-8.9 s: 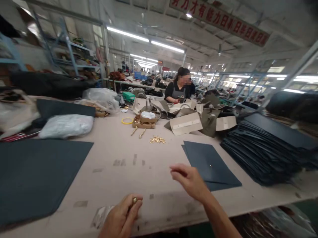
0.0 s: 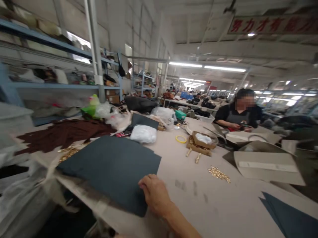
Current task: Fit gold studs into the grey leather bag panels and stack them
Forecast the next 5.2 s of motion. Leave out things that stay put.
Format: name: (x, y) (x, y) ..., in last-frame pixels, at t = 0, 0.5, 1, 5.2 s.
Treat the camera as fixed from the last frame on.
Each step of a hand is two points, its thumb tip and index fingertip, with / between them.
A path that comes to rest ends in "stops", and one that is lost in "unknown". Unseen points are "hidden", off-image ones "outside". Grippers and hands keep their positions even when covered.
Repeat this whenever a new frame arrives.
grey leather panel: (133, 176) (146, 221) (148, 220) hidden
right hand: (142, 186)/(138, 188) (161, 233)/(155, 236) (151, 213)/(153, 215) unknown

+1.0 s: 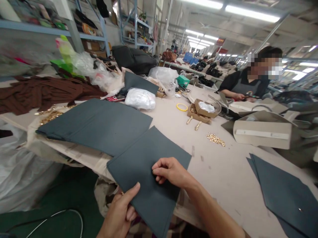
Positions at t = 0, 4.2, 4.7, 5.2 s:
grey leather panel: (148, 176) hidden hidden (189, 172)

